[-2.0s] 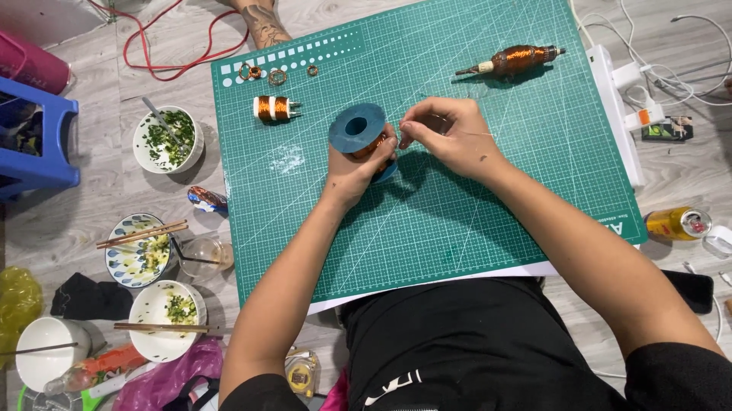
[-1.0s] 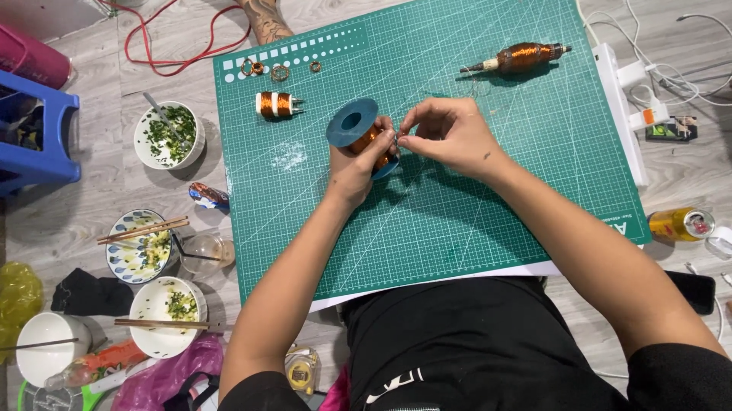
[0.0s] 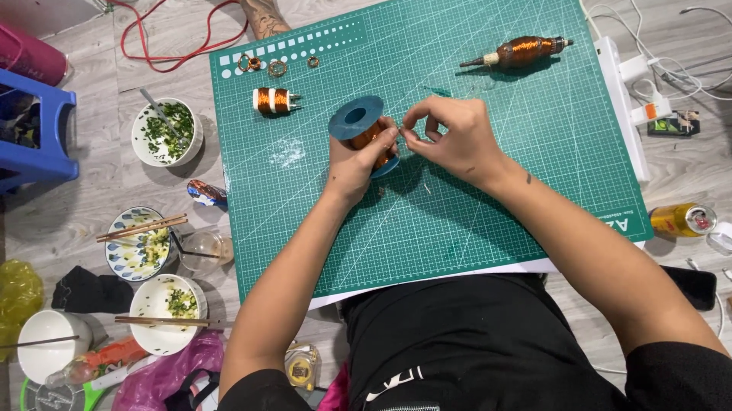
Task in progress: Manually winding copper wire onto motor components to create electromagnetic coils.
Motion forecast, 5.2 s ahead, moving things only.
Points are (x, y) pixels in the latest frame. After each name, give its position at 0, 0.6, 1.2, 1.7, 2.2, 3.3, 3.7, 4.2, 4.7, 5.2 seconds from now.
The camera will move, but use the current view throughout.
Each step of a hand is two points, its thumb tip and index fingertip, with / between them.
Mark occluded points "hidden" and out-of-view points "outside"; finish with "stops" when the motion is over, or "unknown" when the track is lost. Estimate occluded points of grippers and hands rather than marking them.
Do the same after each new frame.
blue spool of copper wire: (363, 131) (362, 130) (364, 129) (359, 133) (361, 136) (368, 146) (367, 143) (364, 144) (367, 147) (369, 147)
left hand: (398, 125)/(391, 123) (395, 128)/(393, 126) (399, 130)/(395, 127) (393, 143)/(388, 132) (391, 152)/(384, 133) (398, 162)/(393, 144) (396, 155)/(390, 135) (396, 154)/(394, 159) stops
right hand: (407, 125)/(407, 121) (409, 119)/(401, 124) (422, 99)/(397, 95) (498, 45)/(481, 72) (583, 18)/(533, 19) (458, 65)/(456, 52) (420, 140)/(415, 135) (416, 125)/(411, 125) (408, 136)/(406, 140) (412, 140)/(407, 144)

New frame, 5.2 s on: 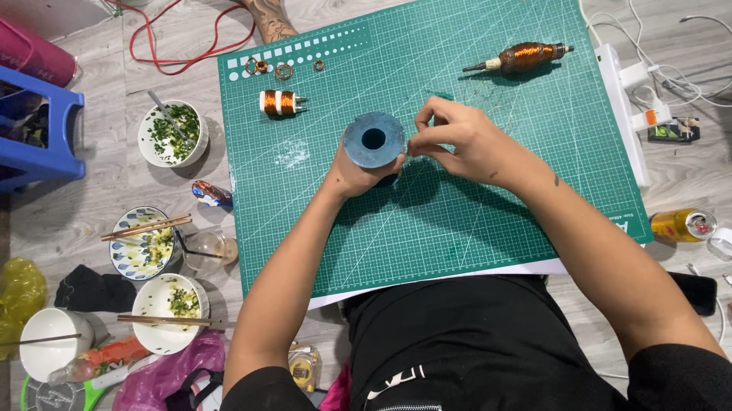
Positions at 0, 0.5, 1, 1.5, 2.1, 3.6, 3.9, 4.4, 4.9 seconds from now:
blue spool of copper wire: (374, 148) (367, 143) (366, 141) (369, 136) (371, 136) (361, 134) (369, 137) (345, 126) (364, 139)
left hand: (403, 154)/(394, 157) (399, 148)/(396, 154) (399, 144)/(399, 152) (403, 140)/(403, 143) (396, 135)/(395, 134) (394, 133)/(394, 140) (400, 146)/(381, 119) (371, 120)/(368, 134) (386, 141)/(371, 146)
right hand: (416, 143)/(411, 147) (422, 135)/(422, 136) (413, 151)/(411, 147) (413, 145)/(413, 146) (414, 140)/(420, 147) (425, 144)/(416, 144) (421, 147)/(414, 144) (435, 163)/(421, 159) (421, 143)/(418, 128)

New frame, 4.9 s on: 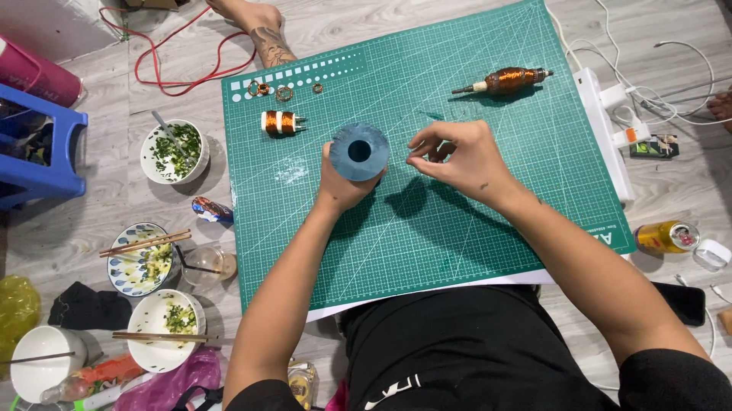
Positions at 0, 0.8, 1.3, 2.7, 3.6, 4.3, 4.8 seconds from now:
left hand: (379, 158)/(366, 163) (381, 149)/(374, 154) (389, 155)/(381, 160) (402, 152)/(387, 159) (394, 145)/(387, 158) (400, 148)/(395, 158) (394, 145)/(387, 147)
right hand: (413, 160)/(409, 146) (416, 152)/(412, 148) (408, 158)/(404, 156) (408, 148)/(406, 148) (406, 147)/(408, 146) (408, 149)/(408, 150) (412, 158)/(411, 159)

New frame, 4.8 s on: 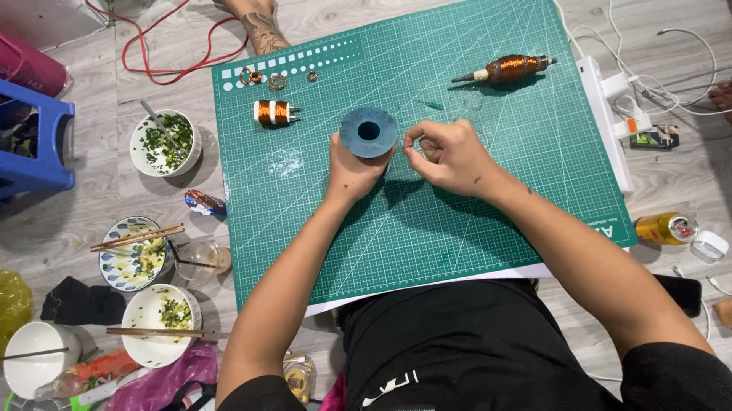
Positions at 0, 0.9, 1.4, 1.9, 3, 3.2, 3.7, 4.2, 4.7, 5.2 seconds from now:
blue spool of copper wire: (368, 139) (360, 138) (351, 138) (336, 138) (350, 137) (348, 138) (360, 139) (361, 140) (360, 140) (351, 138)
left hand: (393, 136)/(385, 138) (384, 147)/(375, 130) (386, 141)/(368, 124) (365, 135)/(360, 129) (385, 135)/(382, 140) (384, 134)/(378, 140) (387, 156)/(379, 131) (388, 158)/(381, 135) (387, 159)/(386, 148) (373, 157)/(372, 145)
right hand: (411, 149)/(410, 151) (488, 152)/(489, 149) (548, 111)/(575, 99) (496, 78)/(483, 78) (396, 143)/(389, 127) (401, 142)/(402, 141) (411, 131)/(409, 129) (412, 129)/(410, 127) (410, 141)/(404, 139) (416, 166)/(395, 139)

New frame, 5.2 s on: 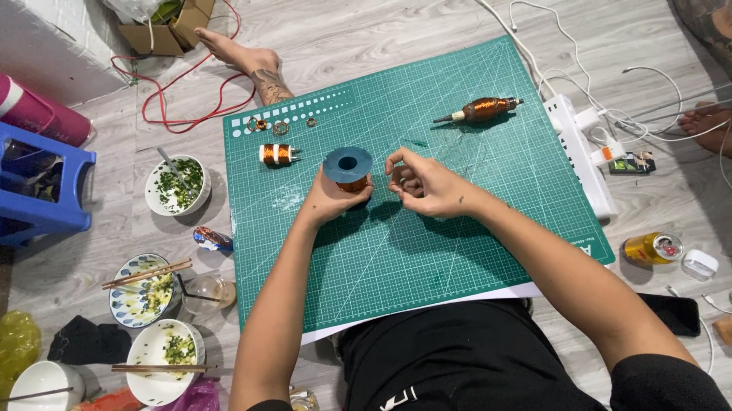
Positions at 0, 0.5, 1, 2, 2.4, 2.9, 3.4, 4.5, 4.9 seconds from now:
blue spool of copper wire: (349, 174) (347, 172) (354, 175) (359, 174) (360, 173) (366, 171) (364, 175) (361, 181) (335, 176)
left hand: (368, 190)/(368, 179) (365, 183)/(362, 180) (367, 200)/(362, 182) (383, 193)/(366, 152) (394, 189)/(385, 169) (389, 189)/(381, 164) (393, 192)/(382, 165) (387, 192)/(384, 185) (354, 173)/(343, 162)
right hand: (407, 196)/(387, 174) (405, 194)/(390, 173) (392, 194)/(386, 185) (394, 180)/(392, 178) (396, 173)/(392, 170) (398, 171)/(394, 168) (396, 177)/(392, 173) (394, 185)/(391, 174) (426, 149)/(421, 144)

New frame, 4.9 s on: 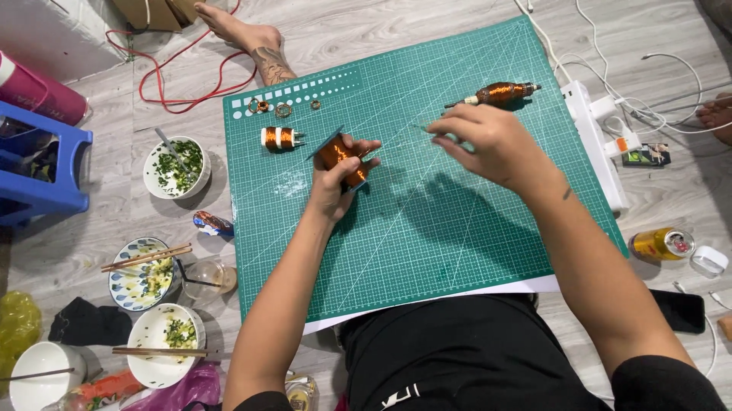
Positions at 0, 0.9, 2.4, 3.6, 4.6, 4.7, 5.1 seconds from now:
blue spool of copper wire: (341, 161) (346, 165) (362, 173) (365, 170) (363, 165) stops
left hand: (361, 158)/(350, 146) (359, 169)/(358, 151) (380, 185)/(380, 169) (386, 180)/(386, 164) (387, 162)/(377, 152) stops
right hand: (439, 134)/(433, 129) (496, 157)/(485, 152) (535, 76)/(512, 95) (515, 68)/(508, 48) (403, 150)/(400, 146) (406, 153)/(401, 151) (404, 152)/(401, 154)

